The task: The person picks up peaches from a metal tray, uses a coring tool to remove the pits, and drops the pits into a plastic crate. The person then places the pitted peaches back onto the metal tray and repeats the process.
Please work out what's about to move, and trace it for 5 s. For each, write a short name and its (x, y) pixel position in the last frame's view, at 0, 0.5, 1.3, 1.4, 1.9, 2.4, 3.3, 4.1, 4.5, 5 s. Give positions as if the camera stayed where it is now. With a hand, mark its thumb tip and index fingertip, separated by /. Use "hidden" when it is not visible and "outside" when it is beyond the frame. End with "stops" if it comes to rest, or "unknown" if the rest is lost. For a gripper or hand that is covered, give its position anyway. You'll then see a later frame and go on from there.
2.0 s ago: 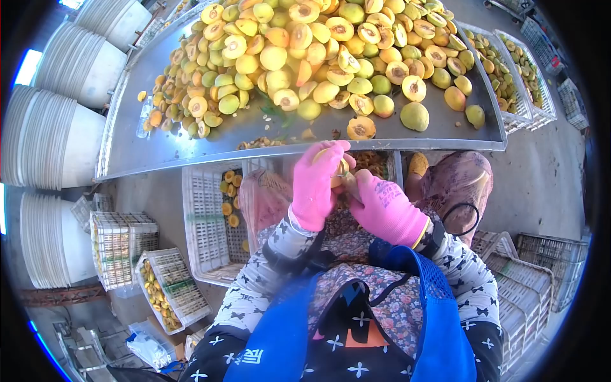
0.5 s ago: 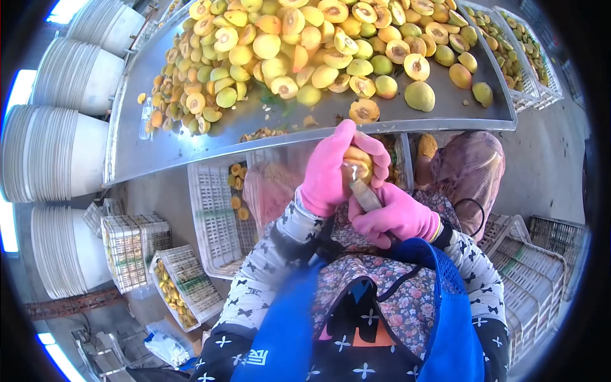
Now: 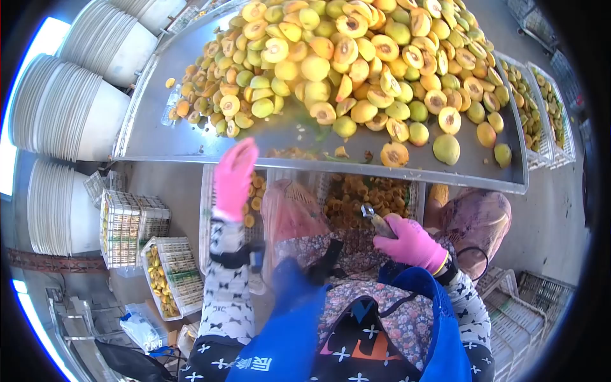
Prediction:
metal coring tool with handle: (379, 223) (380, 222) (407, 191) (409, 193) (388, 213) (377, 221) (377, 230) (374, 246) (397, 203) (405, 210)
yellow peach half: (323, 113) (317, 120) (389, 212) (390, 213) (360, 194) (364, 201) (377, 207) (371, 206) hidden hidden
yellow peach half: (318, 92) (318, 92) (318, 92) (318, 92) (318, 92) (318, 92) (318, 92) (318, 92) (318, 92) (312, 117)
left hand: (259, 155)/(255, 139) (316, 127)/(313, 110) (387, 197)/(401, 188) (388, 202)/(402, 190) (345, 173)/(359, 163) (367, 189)/(368, 173) (369, 173)/(386, 189) (369, 168)/(386, 190) (276, 150)/(268, 139) (309, 114)/(314, 106)
right hand: (378, 244)/(387, 233) (378, 239)/(385, 226) (396, 210)/(398, 206) (397, 210)/(397, 207) (379, 230)/(394, 215) (372, 233)/(383, 222) (370, 241)/(374, 234) (373, 270)/(374, 266) (397, 218)/(404, 211) (402, 228)/(408, 205)

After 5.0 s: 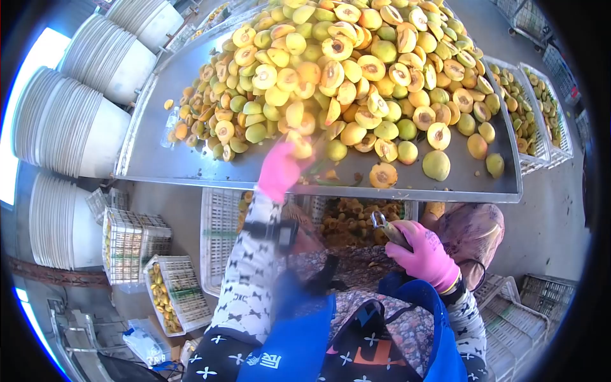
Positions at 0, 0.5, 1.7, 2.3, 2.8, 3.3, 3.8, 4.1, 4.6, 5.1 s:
metal coring tool with handle: (391, 231) (366, 215) (368, 219) (363, 230) (363, 235) (369, 233) (363, 248) (361, 268) (400, 216) (415, 222)
yellow peach half: (299, 145) (340, 204) (350, 212) (353, 211) (357, 214) (366, 216) (362, 222) (354, 224) hidden hidden
left hand: (297, 141)/(303, 131) (326, 192)/(345, 171) (341, 197)/(351, 181) (339, 191)/(353, 181) (340, 189)/(361, 189) (359, 186)/(376, 198) (349, 193)/(371, 202) (348, 187)/(367, 209) (281, 167)/(278, 154) (395, 181)/(382, 164)
right hand: (388, 248)/(394, 226) (362, 229)/(371, 209) (368, 232)/(376, 216) (350, 251)/(363, 241) (355, 254)/(363, 246) (366, 246)/(372, 240) (353, 270)/(353, 263) (358, 288)/(357, 282) (396, 231)/(404, 218) (415, 239)/(420, 223)

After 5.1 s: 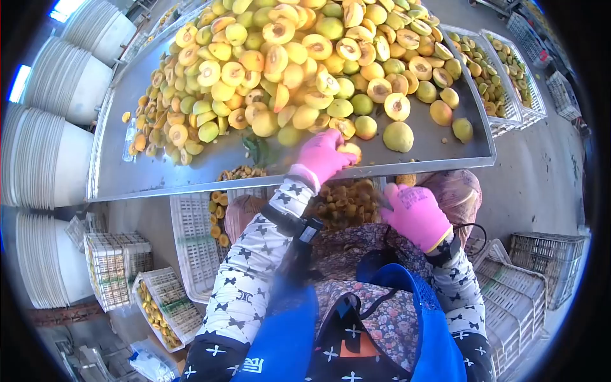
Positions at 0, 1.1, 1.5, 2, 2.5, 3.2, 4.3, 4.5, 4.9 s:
metal coring tool with handle: (382, 199) (322, 219) (324, 216) (323, 212) (322, 214) (311, 232) (339, 239) (341, 228) (347, 230)
orange peach half with ragged cut face: (348, 153) (303, 200) (295, 209) (291, 210) (295, 217) (295, 218) (243, 222) hidden hidden
left hand: (354, 158)/(339, 143) (286, 193)/(292, 178) (281, 208)/(289, 181) (273, 201)/(292, 180) (287, 204)/(294, 188) (264, 195)/(293, 192) (235, 197)/(252, 197) (230, 175)/(223, 157) (270, 134)/(257, 116)
right hand: (384, 217)/(387, 200) (318, 238)/(322, 217) (317, 233)/(322, 220) (327, 224)/(329, 206) (328, 228)/(332, 217) (312, 252)/(319, 234) (345, 254)/(350, 242) (347, 241)/(355, 228) (351, 243)/(359, 231)

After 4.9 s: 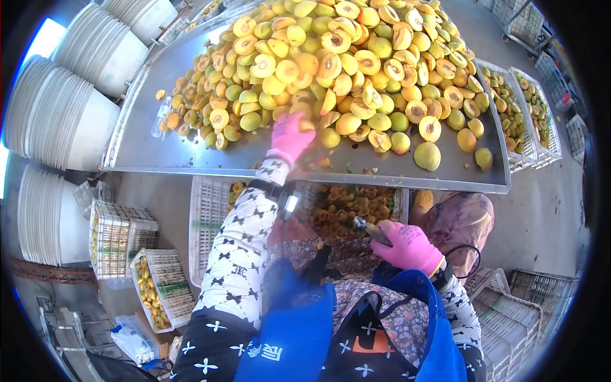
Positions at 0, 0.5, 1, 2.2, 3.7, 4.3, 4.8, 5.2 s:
metal coring tool with handle: (374, 232) (379, 218) (373, 191) (374, 226) (383, 195) (377, 201) (364, 217) (358, 226)
yellow peach half: (305, 123) (302, 137) (358, 181) (351, 193) hidden hidden hidden hidden
yellow peach half: hidden hidden (304, 117) (304, 117) (327, 154) (355, 200) (351, 200) (349, 209)
left hand: (312, 134)/(303, 115) (291, 132)/(307, 120) (354, 165)/(364, 156) (347, 167)/(362, 177) (304, 137)/(335, 129) (351, 172)/(370, 178) (345, 181)/(353, 164) (346, 172)/(362, 187)
right hand: (376, 244)/(384, 234) (372, 229)/(377, 213) (377, 205)/(385, 192) (366, 253)/(368, 251) (376, 211)/(385, 185) (379, 215)/(386, 198) (359, 232)/(367, 222) (353, 244)/(358, 230)

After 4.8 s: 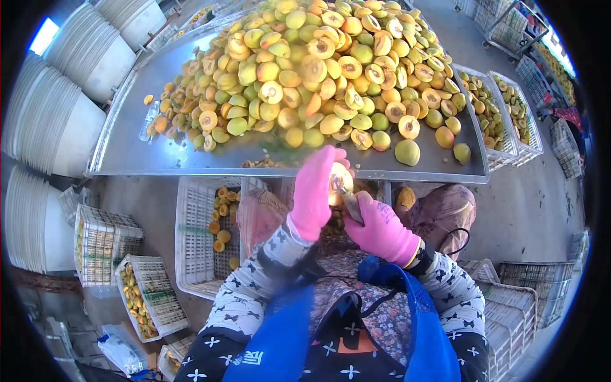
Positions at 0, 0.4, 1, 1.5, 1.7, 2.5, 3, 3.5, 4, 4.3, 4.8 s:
metal coring tool with handle: (350, 203) (345, 215) (347, 216) (346, 224) (364, 221) (368, 157) (373, 175) (362, 194) (349, 190) (354, 198) (351, 202)
yellow peach half: (338, 183) (336, 196) (331, 190) (292, 194) hidden hidden hidden hidden hidden hidden hidden
yellow peach half: hidden hidden hidden hidden hidden (331, 160) (352, 188) (326, 176) (334, 176) (340, 186) (341, 184)
left hand: (332, 167)/(339, 153) (332, 161)/(347, 176) (319, 154)/(343, 171) (288, 168)/(300, 179) (243, 151)/(237, 142) (328, 159)/(336, 144) (349, 179)/(356, 164) (319, 169)/(324, 148) (334, 165)/(330, 152) (342, 177)/(339, 163) (326, 154)/(346, 160)
right hand: (347, 219)/(353, 208) (341, 233)/(345, 218) (338, 236)/(338, 230) (352, 241)/(353, 236) (365, 232)/(371, 221) (352, 174)/(360, 162) (364, 184)/(373, 167) (360, 206)/(369, 191) (350, 208)/(358, 198) (360, 211)/(365, 204) (345, 220)/(354, 208)

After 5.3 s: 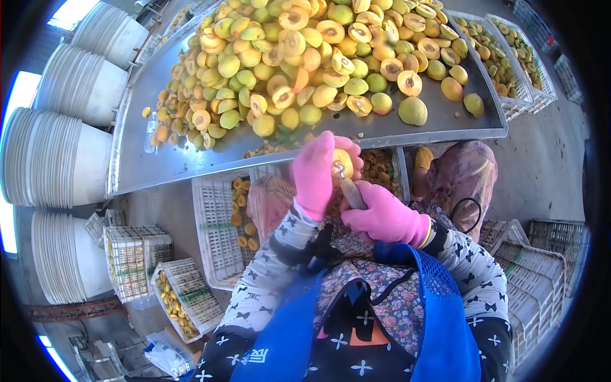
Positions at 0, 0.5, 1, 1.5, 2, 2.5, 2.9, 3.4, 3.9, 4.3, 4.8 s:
metal coring tool with handle: (349, 190) (354, 204) (361, 196) (337, 164) (358, 180) (345, 184) (342, 191) (341, 195) (359, 204) (358, 192) (340, 167)
yellow peach half: (340, 166) (316, 175) hidden hidden hidden hidden hidden hidden hidden hidden hidden
yellow peach half: (264, 125) (264, 125) (263, 122) (293, 161) (302, 169) (317, 176) (327, 179) (329, 173) (261, 187) hidden hidden
yellow peach half: (290, 118) (290, 118) (290, 118) (290, 118) (290, 118) (290, 118) (290, 118) (290, 118) (290, 118) (288, 117) (301, 148)
sprig of green leaves: (286, 136) (286, 136) (291, 152) (299, 177) (333, 190) hidden hidden hidden hidden hidden hidden
left hand: (323, 132)/(348, 146) (304, 143)/(329, 162) (276, 126)/(249, 115) (271, 146)/(289, 127) (288, 163)/(301, 133) (305, 163)/(320, 140) (318, 155)/(320, 140) (317, 145)/(329, 132) (265, 171)/(264, 155) (294, 124)/(279, 112) (280, 127)/(309, 120)
right hand: (345, 213)/(349, 203) (356, 228)/(357, 220) (361, 211)/(369, 201) (327, 187)/(335, 166) (356, 198)/(359, 178) (343, 197)/(348, 179) (341, 208)/(348, 194) (332, 216)/(335, 216) (358, 221)/(364, 213) (357, 208)/(367, 198) (338, 181)/(344, 162)

